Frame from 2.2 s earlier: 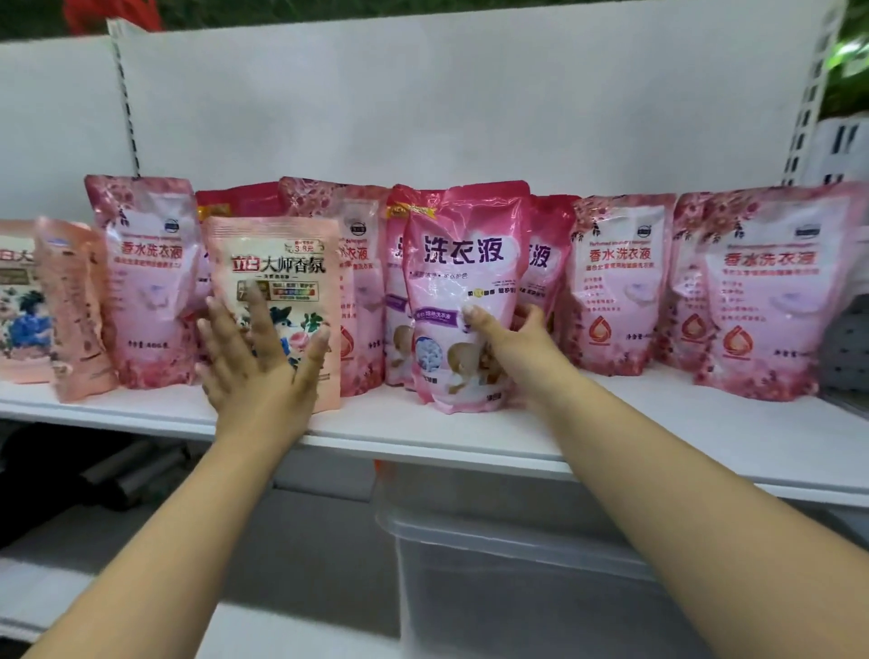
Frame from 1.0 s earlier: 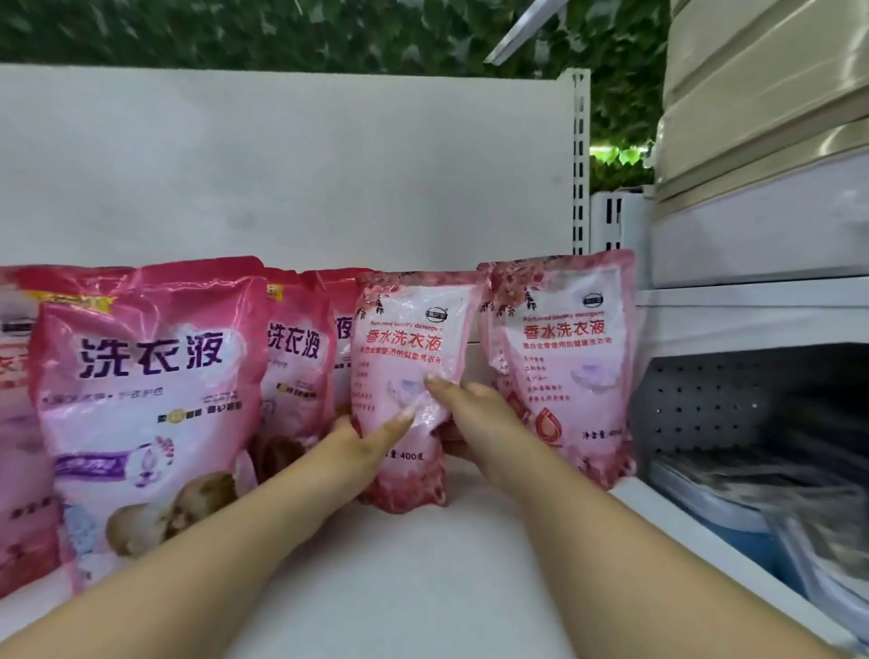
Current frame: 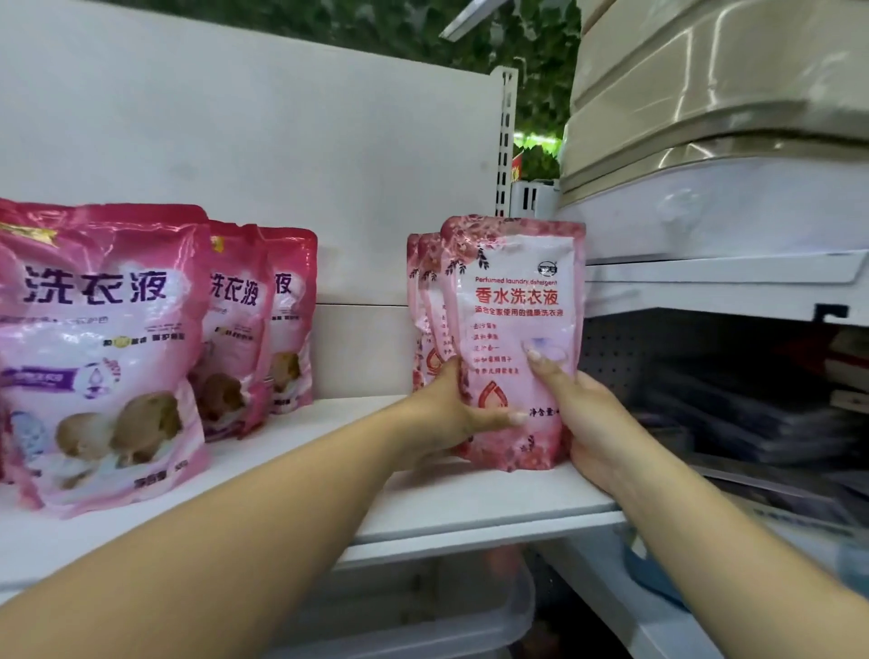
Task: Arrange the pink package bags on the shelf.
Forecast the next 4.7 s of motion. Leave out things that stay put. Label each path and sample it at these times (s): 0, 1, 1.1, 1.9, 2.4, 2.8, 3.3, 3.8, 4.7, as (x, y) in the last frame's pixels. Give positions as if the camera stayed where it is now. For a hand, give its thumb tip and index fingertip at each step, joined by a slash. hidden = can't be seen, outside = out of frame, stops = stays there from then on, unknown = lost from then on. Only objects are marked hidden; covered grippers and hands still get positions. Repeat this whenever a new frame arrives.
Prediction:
magenta baby-print detergent pouch: (102, 364) (102, 364) (102, 364) (23, 345) (23, 357) (132, 357) (98, 355) (97, 346) (97, 346)
magenta baby-print detergent pouch: (234, 330) (234, 330) (234, 330) (220, 331) (265, 335) (262, 334) (240, 310) stops
left hand: (537, 417)/(493, 353) (471, 408)/(446, 380) (404, 404)/(388, 349) (43, 368)/outside (57, 378)/outside (166, 380)/outside outside outside outside
right hand: (520, 350)/(507, 360) (542, 344)/(596, 308) (506, 343)/(554, 292) (209, 318)/(249, 325) (289, 287)/(280, 321) (260, 279)/(266, 302) outside outside outside

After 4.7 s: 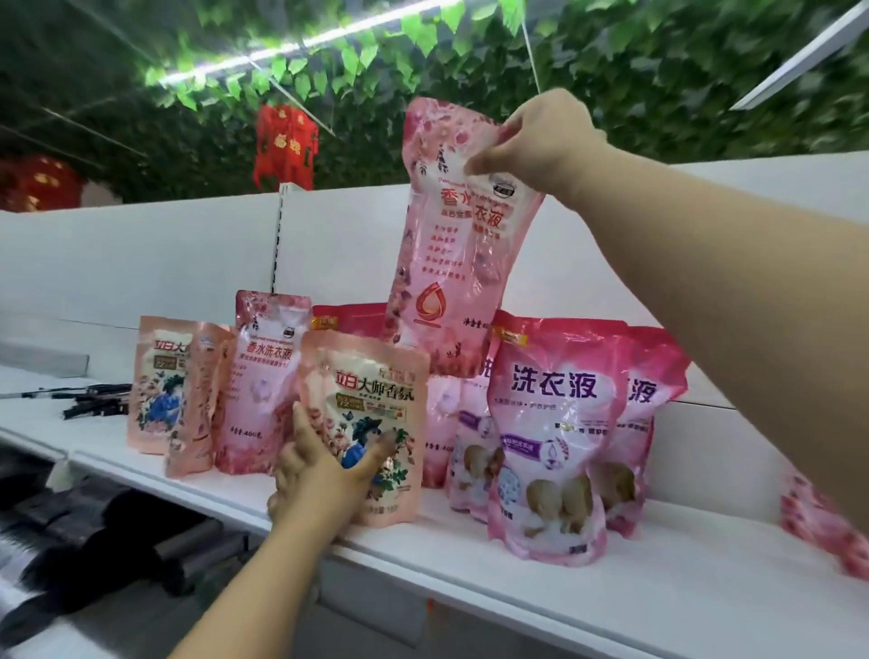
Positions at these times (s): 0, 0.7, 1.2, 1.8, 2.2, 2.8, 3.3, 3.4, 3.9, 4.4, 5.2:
light pink floral detergent pouch: (459, 242) (470, 233) (682, 324) (726, 410) (702, 406) (695, 427) (712, 430) (711, 429) (688, 423) (692, 419) (705, 425)
left hand: (389, 425)/(285, 395) (523, 292)/(390, 233) (750, 391)/(638, 339) (750, 432)/(705, 406) (709, 418)/(669, 405) (671, 406)/(652, 418) (660, 387)/(616, 411) (664, 396)/(616, 406) (670, 431)/(644, 415) (680, 479)/(635, 460) (528, 631)/(450, 569)
right hand: (448, 163)/(470, 162) (451, 120)/(490, 119) (696, 143)/(788, 125) (754, 432)/(723, 453) (748, 428)/(739, 450) (753, 441)/(766, 465) (743, 423)/(742, 437) (737, 420)/(729, 437) (736, 420)/(711, 440) (722, 448)/(727, 438) (577, 657)/(552, 581)

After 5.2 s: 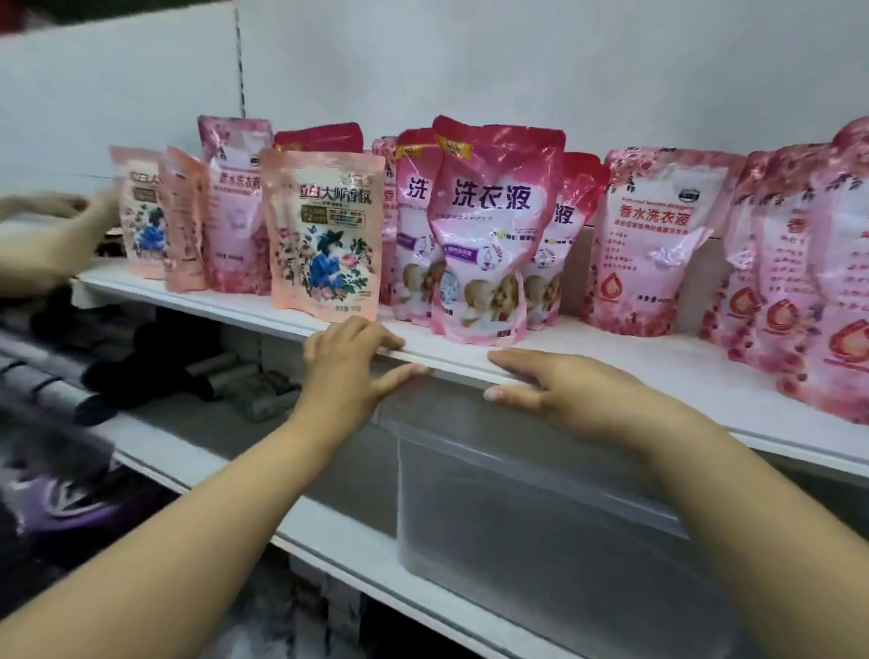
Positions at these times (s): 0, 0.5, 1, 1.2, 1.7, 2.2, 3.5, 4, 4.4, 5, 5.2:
light pink floral detergent pouch: (238, 204) (238, 204) (238, 204) (238, 206) (255, 208) (242, 179) (666, 258) (665, 252) (668, 246) (701, 241) (701, 241)
left hand: (437, 361)/(400, 347) (296, 330)/(320, 304) (181, 220)/(139, 189) (197, 241)/(168, 213) (182, 233)/(163, 222) (189, 233)/(170, 220) (660, 293)/(652, 270) (669, 306)/(643, 280) (653, 299)/(594, 264) (357, 116)/(345, 77) (335, 160)/(313, 94)
right hand: (479, 386)/(477, 351) (446, 366)/(488, 354) (184, 219)/(223, 242) (217, 215)/(265, 246) (231, 210)/(250, 220) (202, 187)/(197, 181) (678, 261)/(704, 252) (673, 243)/(676, 270) (674, 273)/(698, 279) (394, 92)/(428, 62) (380, 108)/(420, 90)

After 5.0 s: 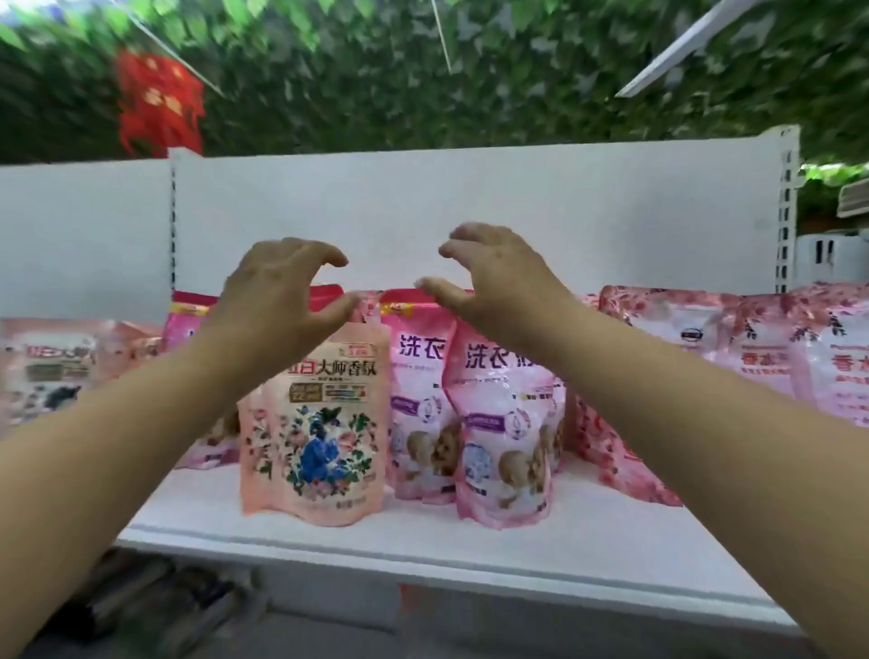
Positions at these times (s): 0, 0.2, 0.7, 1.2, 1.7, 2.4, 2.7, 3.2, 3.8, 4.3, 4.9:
peach floral detergent pouches: (316, 424) (316, 424) (316, 424) (316, 424) (316, 424) (316, 424) (316, 424) (316, 424) (316, 424) (316, 424) (291, 414)
light pink floral detergent pouch: hidden hidden (358, 309) (388, 292) (376, 142) (486, 206) (676, 330) (682, 406) (676, 400) (726, 399) (726, 399)
left hand: (367, 293)/(345, 252) (330, 332)/(294, 261) (348, 331)/(332, 289) (347, 306)/(334, 297) (376, 157)/(362, 174) (477, 208)/(453, 235) (680, 354)/(632, 346) (736, 507)/(640, 447) (718, 497)/(613, 465) (352, 406)/(270, 349) (285, 442)/(265, 409)
right hand: (415, 273)/(435, 240) (380, 279)/(410, 256) (376, 253)/(403, 269) (373, 244)/(376, 246) outside/(404, 8) (489, 221)/(485, 217) (702, 323)/(676, 317) (720, 429)/(698, 427) (718, 432)/(705, 424) (559, 331)/(570, 350) (272, 377)/(299, 389)

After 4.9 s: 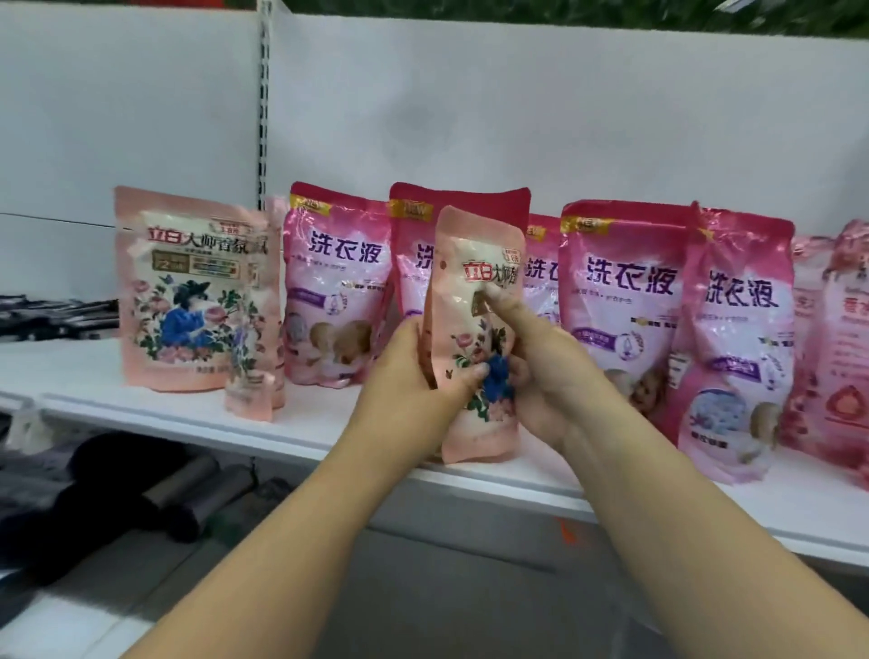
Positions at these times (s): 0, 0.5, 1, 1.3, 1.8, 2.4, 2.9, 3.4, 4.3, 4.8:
magenta baby-print detergent pouch: (736, 347) (736, 347) (736, 347) (736, 347) (759, 351) (661, 343) (587, 332) stops
peach floral detergent pouches: (475, 337) (390, 320) (379, 317) (382, 330) stops
magenta baby-print detergent pouch: (625, 312) (625, 312) (625, 312) (625, 312) (599, 317) (522, 314) (516, 301) (516, 301) (516, 301) (468, 329)
left hand: (484, 369)/(462, 328) (423, 358)/(316, 288) (430, 367)/(314, 267) (626, 366)/(543, 284) (629, 313)/(557, 285) (547, 301)/(483, 282) (647, 133)/(609, 73) (652, 147)/(599, 165) (643, 211)/(604, 217) (520, 186)/(481, 211)
right hand: (474, 291)/(470, 310) (451, 307)/(485, 314) (566, 370)/(601, 285) (716, 357)/(802, 271) (760, 342)/(748, 375) (637, 340)/(641, 341) (680, 183)/(705, 155) (656, 244)/(646, 287) (675, 227)/(638, 215) (498, 174)/(514, 209)

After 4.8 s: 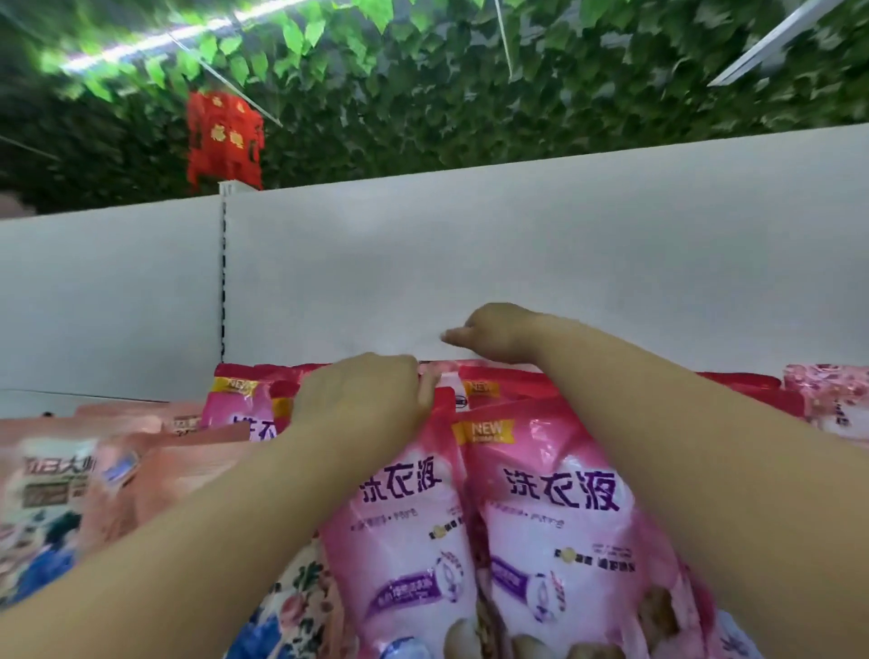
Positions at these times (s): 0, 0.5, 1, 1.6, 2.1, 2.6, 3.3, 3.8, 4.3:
magenta baby-print detergent pouch: (401, 537) (410, 524) (394, 502) stops
light pink floral detergent pouch: (455, 380) (438, 371) (459, 212) (738, 389) hidden outside outside outside outside
left hand: (440, 358)/(406, 384) (432, 350)/(399, 375) (469, 185)/(425, 221) (735, 385)/(665, 374) unknown
right hand: (437, 327)/(468, 356) (458, 304)/(464, 315) outside/(501, 17) (787, 378)/(711, 387) unknown

